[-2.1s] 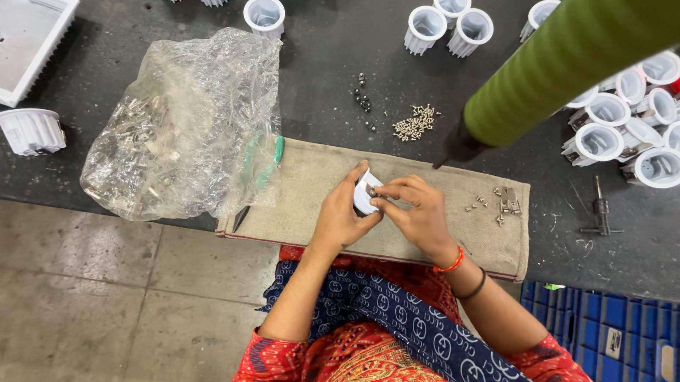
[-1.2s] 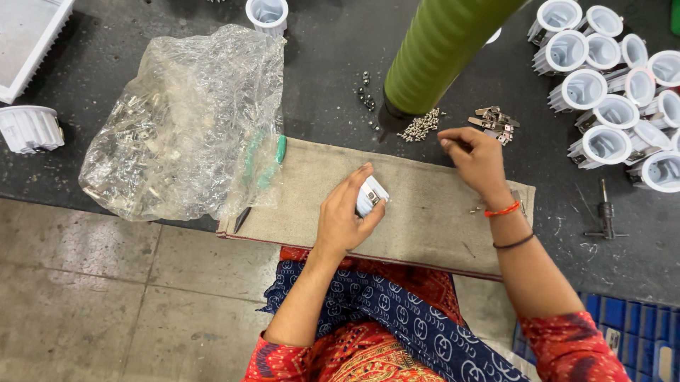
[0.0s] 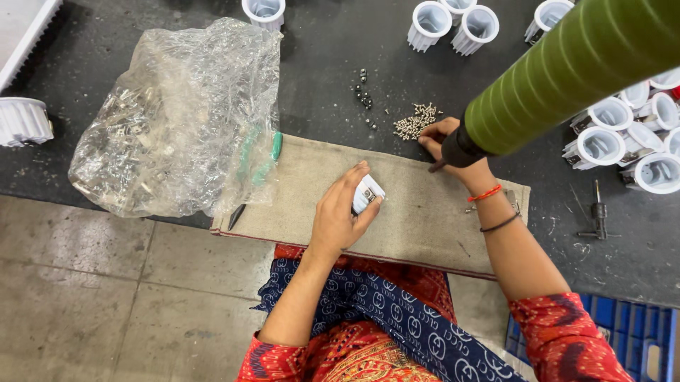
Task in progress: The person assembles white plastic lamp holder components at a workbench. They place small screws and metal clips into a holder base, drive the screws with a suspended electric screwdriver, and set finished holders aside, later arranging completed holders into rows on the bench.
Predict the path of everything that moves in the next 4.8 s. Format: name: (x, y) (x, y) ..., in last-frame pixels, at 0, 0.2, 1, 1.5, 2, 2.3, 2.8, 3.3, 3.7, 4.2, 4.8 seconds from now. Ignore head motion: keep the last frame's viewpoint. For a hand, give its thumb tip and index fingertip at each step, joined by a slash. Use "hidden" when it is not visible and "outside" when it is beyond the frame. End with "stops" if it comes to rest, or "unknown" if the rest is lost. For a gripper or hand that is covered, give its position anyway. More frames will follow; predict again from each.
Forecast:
white plastic lamp holder: (367, 194) (367, 194) (368, 194) (369, 194) (373, 192) (374, 194) (372, 195) (375, 193) (378, 192) stops
green electric screwdriver: (563, 69) (563, 69) (563, 69) (563, 69) (563, 69) (563, 69) (563, 69) (478, 51) (499, 119) (500, 168) (484, 176)
metal spring clip: (369, 194) (370, 195) (369, 195) (373, 191) (378, 187) (378, 189) (378, 192) (377, 192) (381, 192) (385, 190) (389, 190)
left hand: (379, 198)/(366, 167) (378, 199)/(366, 166) (378, 198)/(366, 167) (381, 202)/(372, 166) (386, 198)/(375, 161) (385, 197)/(376, 160) (387, 199)/(375, 163) (386, 197)/(373, 165) (390, 197)/(377, 165) (394, 195)/(382, 163) (397, 196)/(384, 161)
right hand: (423, 140)/(424, 137) (422, 143)/(421, 133) (421, 140)/(422, 136) (388, 199)/(378, 192) (389, 190)/(385, 182) (389, 187)/(388, 179) (390, 189)/(386, 182) (541, 65)/(555, 57) (498, 107)/(515, 87) (500, 156)/(521, 128) (484, 164)/(508, 140)

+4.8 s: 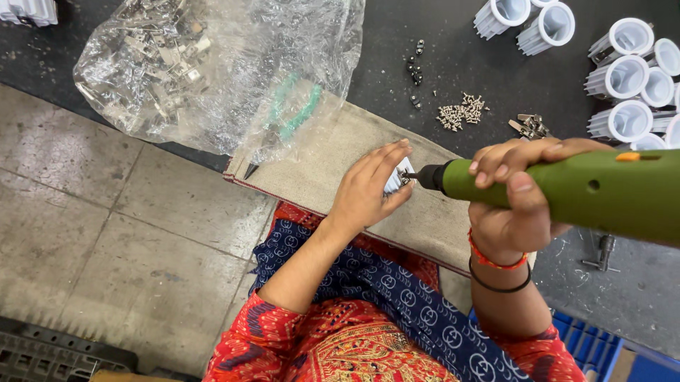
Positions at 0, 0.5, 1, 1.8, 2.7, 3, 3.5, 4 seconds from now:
white plastic lamp holder: (397, 177) (402, 175) (403, 176) (397, 171) (398, 179) (390, 180) (368, 166) (381, 170)
green electric screwdriver: (574, 189) (569, 192) (571, 186) (625, 107) outside stops
metal spring clip: (404, 177) (408, 174) (409, 177) (402, 171) (404, 178) (383, 186) hidden hidden
metal spring clip: hidden hidden hidden hidden hidden hidden (506, 144) (483, 147)
left hand: (410, 185)/(408, 146) (414, 184)/(409, 144) (415, 186)/(412, 143) (409, 189)/(401, 136) (404, 194)/(395, 141) (403, 209)/(400, 155) (375, 183)/(368, 137) (387, 186)/(382, 138)
right hand: (522, 174)/(555, 156) (507, 174)/(545, 155) (515, 178)/(548, 156) (546, 133)/(569, 87) (405, 195)/(424, 192) (417, 177)/(407, 163) (443, 163)/(448, 157) (479, 158)/(486, 151)

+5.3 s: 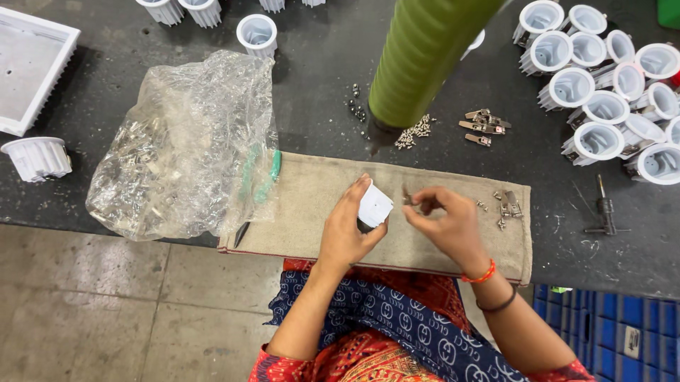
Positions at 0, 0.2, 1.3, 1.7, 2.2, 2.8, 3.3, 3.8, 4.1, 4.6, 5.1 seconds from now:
white plastic lamp holder: (373, 206) (369, 206) (377, 208) (377, 209) (376, 208) (387, 200) (377, 206) (379, 207) (381, 206) (385, 201) (389, 201)
green electric screwdriver: (427, 55) (427, 55) (427, 55) (427, 55) (427, 55) (427, 55) (427, 55) (427, 55) (427, 55) (463, 58) (531, 158)
metal spring clip: (409, 198) (377, 205) (379, 209) (378, 210) (377, 210) (389, 202) (381, 205) (384, 204) (386, 204) (387, 202) (392, 200)
left hand: (383, 221)/(366, 178) (383, 222)/(366, 180) (387, 215)/(376, 179) (385, 214)/(375, 180) (385, 214)/(372, 179) (398, 205)/(383, 171) (387, 213)/(377, 176) (392, 213)/(381, 173) (394, 211)/(383, 172) (398, 205)/(384, 171) (404, 207)/(389, 172)
right hand: (406, 210)/(415, 198) (381, 220)/(387, 204) (417, 191)/(414, 182) (429, 150)/(430, 146) (420, 149)/(419, 144) (428, 139)/(437, 138) (392, 211)/(389, 200) (392, 207)/(391, 199) (394, 201)/(395, 193) (475, 41)/(497, 16) (472, 161)/(491, 145)

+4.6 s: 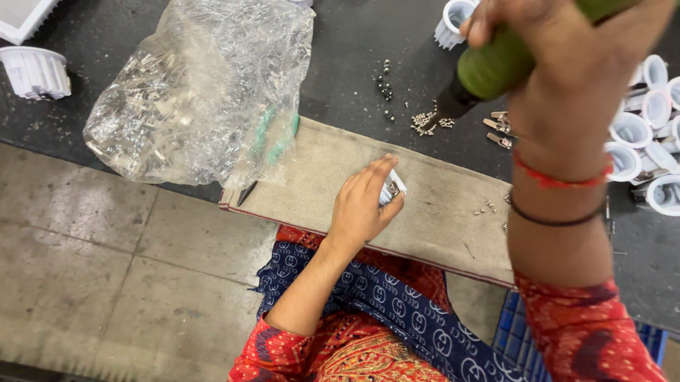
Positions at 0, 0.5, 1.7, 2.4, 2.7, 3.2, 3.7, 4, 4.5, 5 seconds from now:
white plastic lamp holder: (391, 188) (392, 188) (394, 185) (383, 191) (397, 215) (544, 145) (589, 139) stops
white plastic lamp holder: (454, 22) (454, 22) (454, 22) (454, 22) (454, 22) (454, 22) (454, 22) (454, 22) (414, 117) (385, 187)
green electric screwdriver: (521, 45) (559, 164) (548, 169) (524, 85) outside outside outside outside outside outside
metal spring clip: (393, 189) (399, 188) (407, 195) (376, 194) (364, 217) hidden hidden hidden hidden hidden
left hand: (400, 195)/(393, 158) (406, 197)/(398, 160) (414, 205)/(402, 166) (385, 207)/(377, 168) (373, 237)/(378, 186) (343, 188)/(332, 154) (376, 108)/(372, 73) (398, 55)/(407, 23) (380, 76)/(381, 77) (364, 170)/(374, 159)
right hand: (533, 31)/(562, 8) (491, 161)/(513, 147) (485, 177)/(510, 163) (422, 164)/(429, 131) (371, 238)/(365, 196) (503, 157)/(530, 157) (481, 171)/(497, 166) (402, 206)/(408, 203) (408, 196)/(407, 195) (451, 70)/outside

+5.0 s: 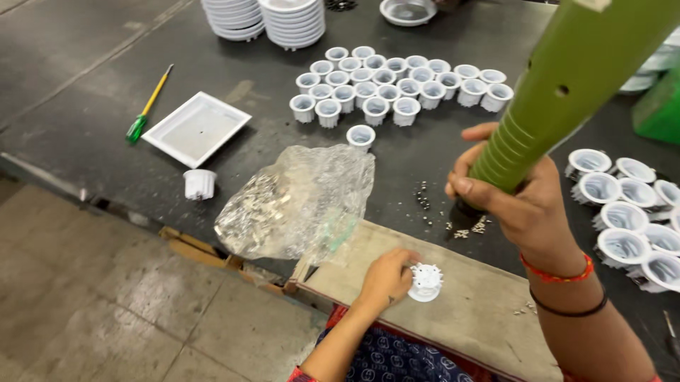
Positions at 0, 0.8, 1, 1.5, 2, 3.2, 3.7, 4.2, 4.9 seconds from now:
green electric screwdriver: (552, 95) (580, 241) (585, 243) (575, 248) (564, 246) (568, 210) (574, 217) (575, 221) (571, 236)
small black screw: hidden hidden hidden hidden hidden (411, 268) (431, 286) (432, 286) (437, 290)
left hand: (406, 270)/(416, 260) (450, 312)/(438, 272) (444, 321)/(449, 277) (417, 258)/(432, 244) (429, 226)/(426, 225) (409, 274)/(407, 265) (426, 292)/(427, 285) (428, 293)/(428, 288) (431, 298)/(432, 291)
right hand: (464, 183)/(469, 131) (503, 257)/(524, 236) (505, 264)/(528, 243) (496, 266)/(517, 248) (485, 265)/(506, 247) (484, 248)/(493, 237) (483, 253)/(497, 240) (482, 256)/(498, 241) (471, 259)/(486, 245)

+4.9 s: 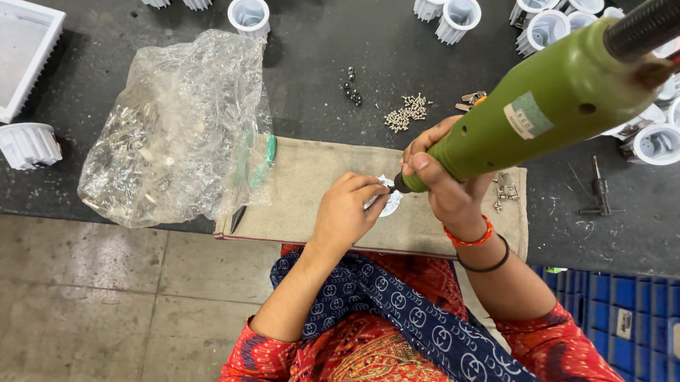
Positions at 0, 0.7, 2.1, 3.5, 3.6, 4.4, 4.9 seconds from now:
white plastic lamp holder: (388, 197) (388, 196) (385, 195) (375, 192) (374, 192) (364, 192) (365, 191)
green electric screwdriver: (531, 111) (536, 107) (546, 123) (539, 116) (520, 119) (422, 68) (444, 5)
metal spring clip: hidden hidden hidden hidden hidden (476, 121) (462, 126)
left hand: (385, 199)/(386, 191) (390, 197)/(389, 191) (404, 210)/(383, 174) (382, 207)/(378, 173) (382, 208)/(379, 174) (378, 205)/(352, 160) (375, 204)/(351, 160)
right hand: (420, 155)/(434, 136) (424, 153)/(439, 132) (448, 153)/(463, 135) (428, 152)/(442, 134) (422, 157)/(436, 133) (378, 166)/(375, 145) (464, 132)/(470, 123)

